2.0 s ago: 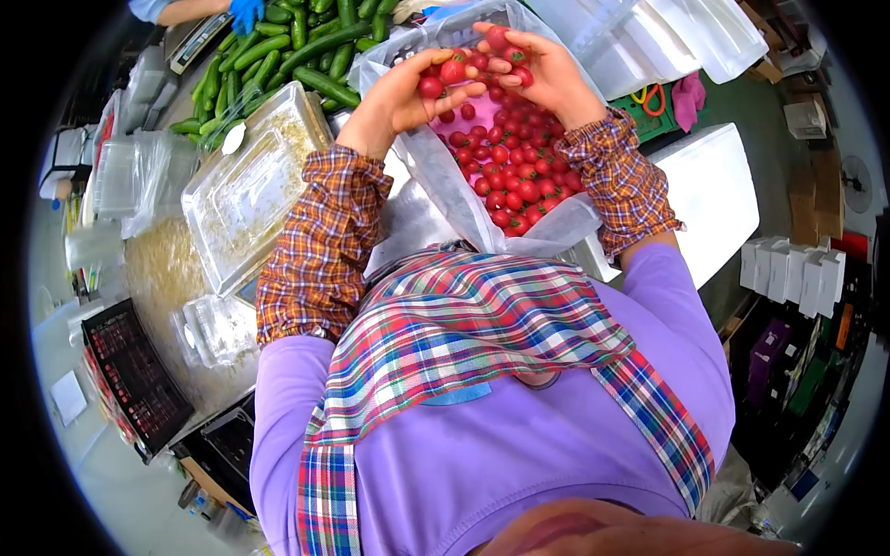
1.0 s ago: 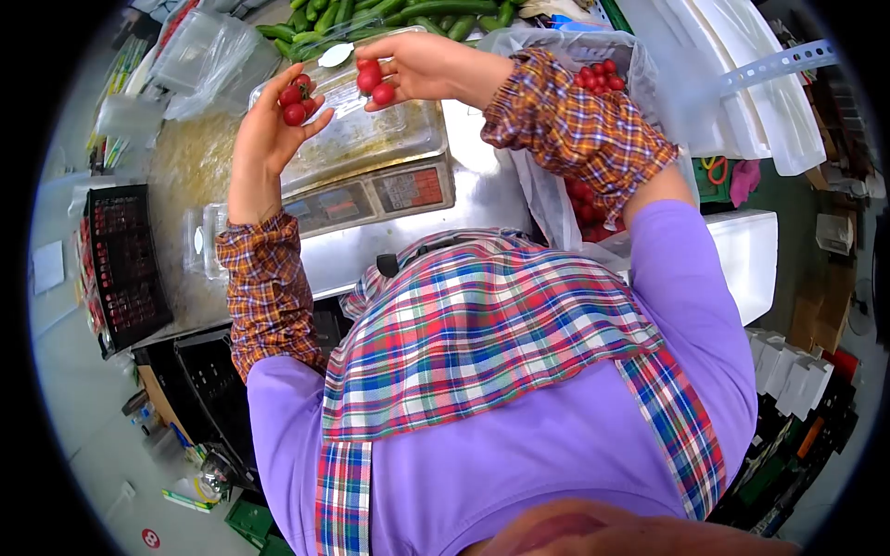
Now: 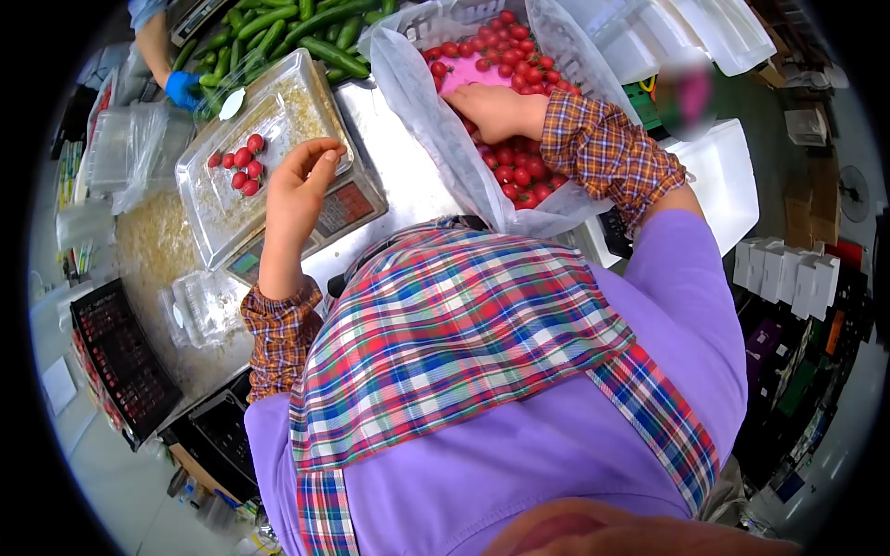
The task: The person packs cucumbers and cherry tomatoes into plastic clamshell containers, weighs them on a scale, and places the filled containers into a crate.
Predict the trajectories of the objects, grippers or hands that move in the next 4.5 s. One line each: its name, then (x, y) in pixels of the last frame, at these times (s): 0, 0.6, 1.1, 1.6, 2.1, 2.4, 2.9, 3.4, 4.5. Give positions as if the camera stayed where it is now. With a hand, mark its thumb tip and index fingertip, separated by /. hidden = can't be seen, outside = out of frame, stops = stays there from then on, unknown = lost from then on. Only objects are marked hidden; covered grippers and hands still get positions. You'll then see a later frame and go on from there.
few red cherry tomatoes: hidden (452, 105) (465, 96) (434, 109) (419, 114) (482, 81) hidden hidden hidden
left hand: (331, 153)/(335, 144) (357, 157)/(362, 150) (351, 164)/(359, 156) (390, 113)/(433, 118) (390, 89)/(444, 94) (190, 174)/(185, 163) (189, 150)/(184, 146) (217, 174)/(209, 185) (511, 78)/(518, 67)
right hand: (475, 137)/(445, 102) (438, 134)/(435, 100) (454, 106)/(448, 97) (446, 125)/(408, 92) (417, 133)/(402, 98) (478, 94)/(481, 73) (309, 65)/(301, 80) (481, 64)/(474, 66) (510, 27)/(480, 30)

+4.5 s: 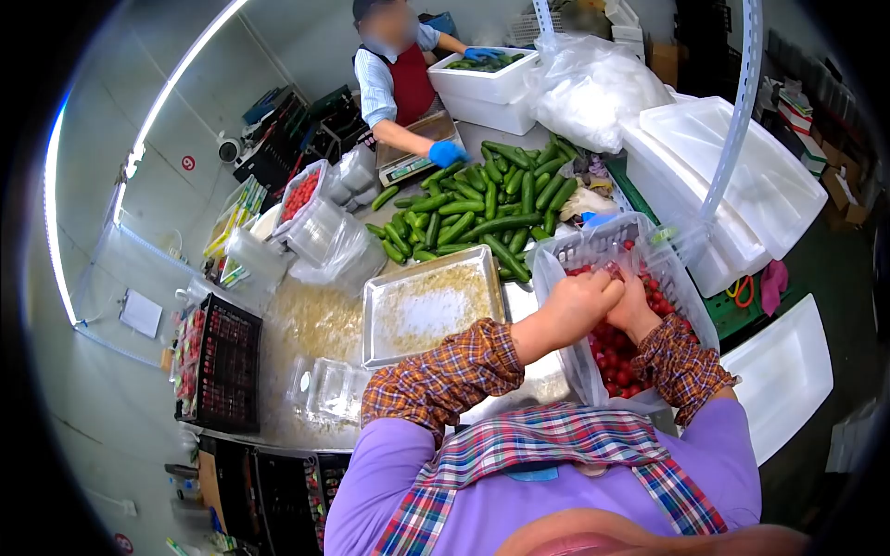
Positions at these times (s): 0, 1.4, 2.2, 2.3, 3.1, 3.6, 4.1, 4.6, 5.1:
handful of cherry tomatoes: (616, 278) (606, 303) (608, 301) (608, 302) (601, 306) stops
green cucumber: hidden hidden (450, 191) (438, 219) (423, 308) stops
dark green cucumber: hidden hidden hidden hidden (440, 214) (440, 214) (422, 220) (417, 280) (405, 314)
left hand: (608, 303)/(611, 295) (453, 223)/(445, 221) (440, 181)/(451, 181) (435, 211)/(440, 211) (488, 239)/(474, 248) (437, 232)/(420, 234) (407, 234)/(399, 238) (400, 293)/(396, 285) (387, 327)/(388, 323)
right hand: (623, 257)/(603, 260) (601, 275)/(596, 275) (601, 276)/(596, 276) (601, 277)/(596, 278) (594, 278)/(588, 281) (595, 277)/(588, 279) (595, 279)/(590, 281) (595, 278)/(583, 280) (592, 282)/(581, 282)

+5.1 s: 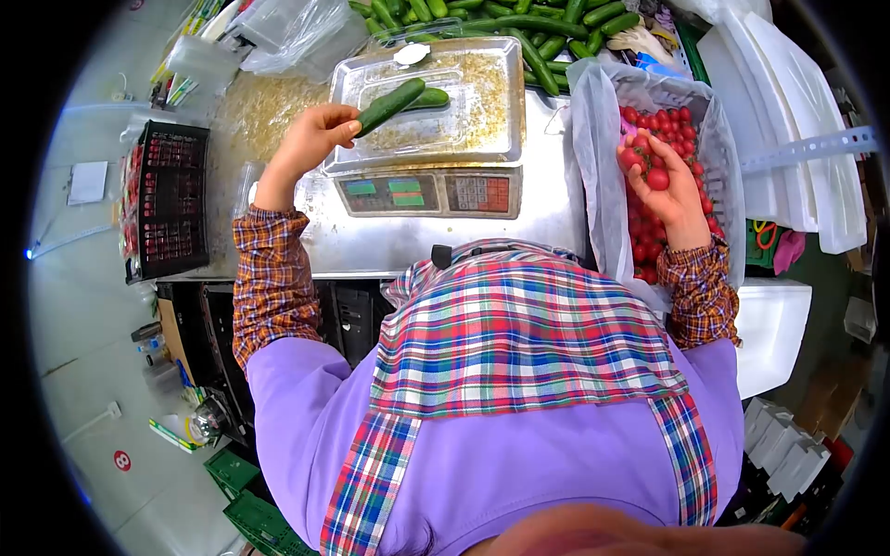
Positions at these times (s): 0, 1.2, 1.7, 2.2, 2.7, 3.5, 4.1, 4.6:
handful of cherry tomatoes: (644, 161) (646, 164) (640, 157) (434, 111) (393, 138) stops
dark green cucumber: (387, 107) (377, 111) (410, 119) stops
left hand: (359, 123)/(360, 119) (366, 119)/(360, 82) (386, 122)/(379, 97) (360, 132)/(352, 131) (332, 167)/(325, 160) (339, 212)/(339, 202) (374, 214)/(375, 204) (394, 203)/(398, 194)
right hand: (656, 139)/(640, 131) (662, 142)/(646, 133) (652, 135)/(636, 127) (414, 105)/(412, 98) (435, 87)/(425, 62) (617, 176)/(612, 138) (612, 185)/(611, 168) (616, 187)/(613, 179)

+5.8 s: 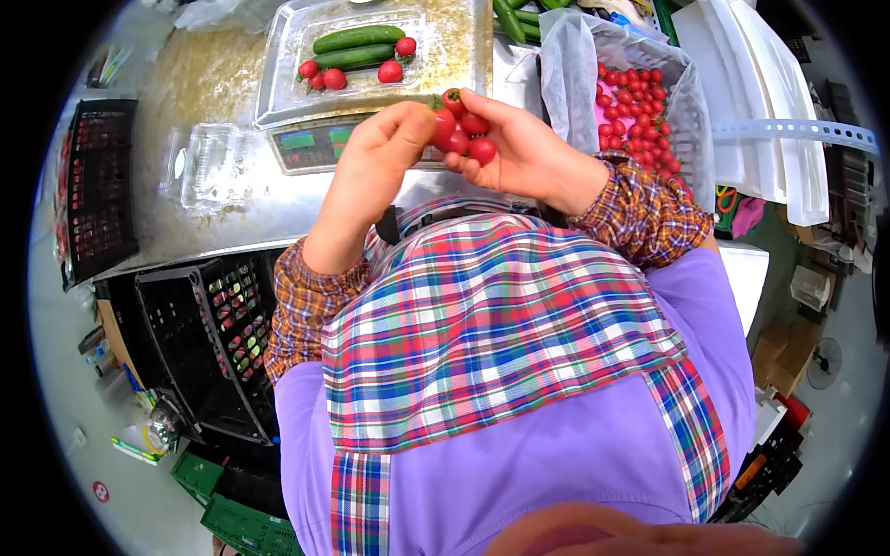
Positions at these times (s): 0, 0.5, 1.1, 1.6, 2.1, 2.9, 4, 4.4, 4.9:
handful of cherry tomatoes: (467, 129) (420, 46) outside (370, 18) (384, 25) (431, 6) (382, 11) (370, 33) (370, 33)
red cherry tomato: (441, 124) (321, 59) (338, 18) (348, 31) (320, 42) hidden (321, 41) stops
left hand: (428, 109)/(448, 125) (300, 56)/(327, 56) (350, 17)/(330, 20) (356, 32)/(341, 19) (312, 40)/(312, 25) (375, 24)/(366, 27) (342, 261)/(348, 271) (348, 290)/(348, 291) (348, 284)/(345, 292)
right hand: (467, 92)/(442, 111) (403, 39)/(391, 33) (356, 11)/outside (364, 31)/(357, 9) (380, 36)/(357, 7) (418, 4)/outside (375, 23)/(355, 6) (337, 33)/(332, 19) (619, 144)/(616, 115)

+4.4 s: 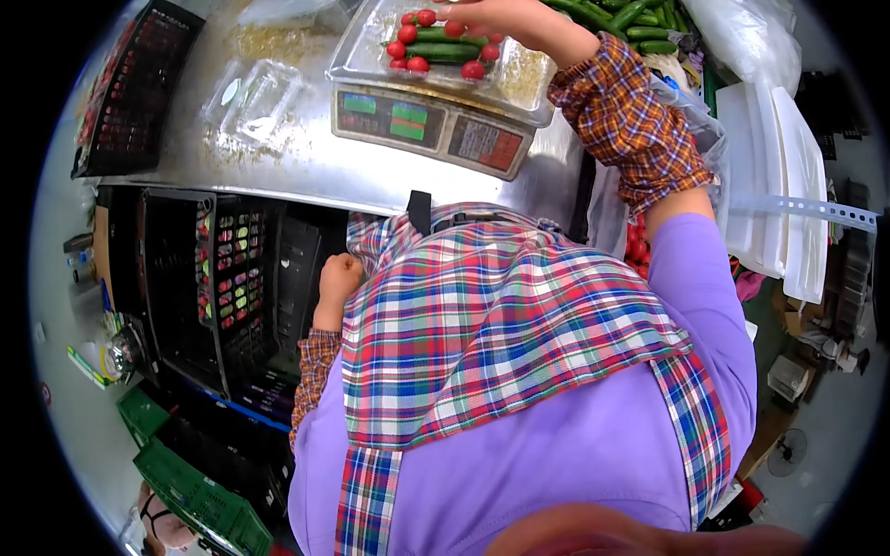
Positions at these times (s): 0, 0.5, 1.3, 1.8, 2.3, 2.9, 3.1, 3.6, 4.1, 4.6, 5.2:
few red cherry tomatoes: hidden (655, 181) (664, 165) (437, 61) stops
red cherry tomato: hidden hidden hidden hidden hidden hidden hidden (668, 157) (642, 73) (462, 74) (462, 74)
left hand: (356, 262)/(355, 264) (356, 258)/(351, 266) (370, 255)/(368, 258) (371, 255)/(368, 256) (372, 257)/(369, 258) (372, 260)/(368, 261) (373, 255)/(370, 257) (372, 253)/(369, 253) (352, 215)/(348, 214) (330, 209)/(333, 208) (357, 31)/(359, 27)
right hand: (442, 13)/(437, 1) (645, 191)/(648, 165) (652, 164)/(659, 156) (478, 33)/(469, 1) outside (640, 84)/(653, 90) (639, 186)/(642, 174) (655, 162)/(656, 151) (634, 78)/(633, 51) (566, 23)/outside (583, 33)/(570, 21)

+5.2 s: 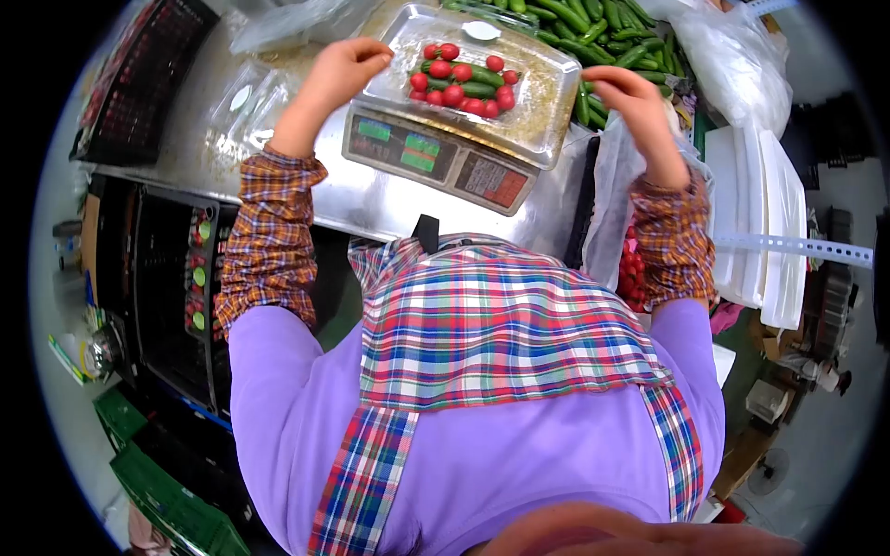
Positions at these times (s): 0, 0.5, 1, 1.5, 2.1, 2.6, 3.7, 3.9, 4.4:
small red cherry tomato: hidden hidden hidden (510, 104) (510, 104) (523, 91) (696, 229) (704, 276) (708, 356)
left hand: (386, 58)/(387, 53) (440, 61)/(442, 47) (435, 14)/outside outside/(387, 5) (411, 38)/(409, 36) (424, 66)/(427, 57) (583, 182)/(581, 184) (551, 192)/(549, 193) (540, 201)/(538, 203)
right hand: (596, 86)/(586, 74) (492, 63)/(492, 47) (544, 94)/(515, 78) (659, 97)/(658, 76) (533, 104)/(523, 87) (527, 97)/(524, 80) (694, 231)/(692, 220) (719, 321)/(720, 317) (667, 234)/(671, 227)

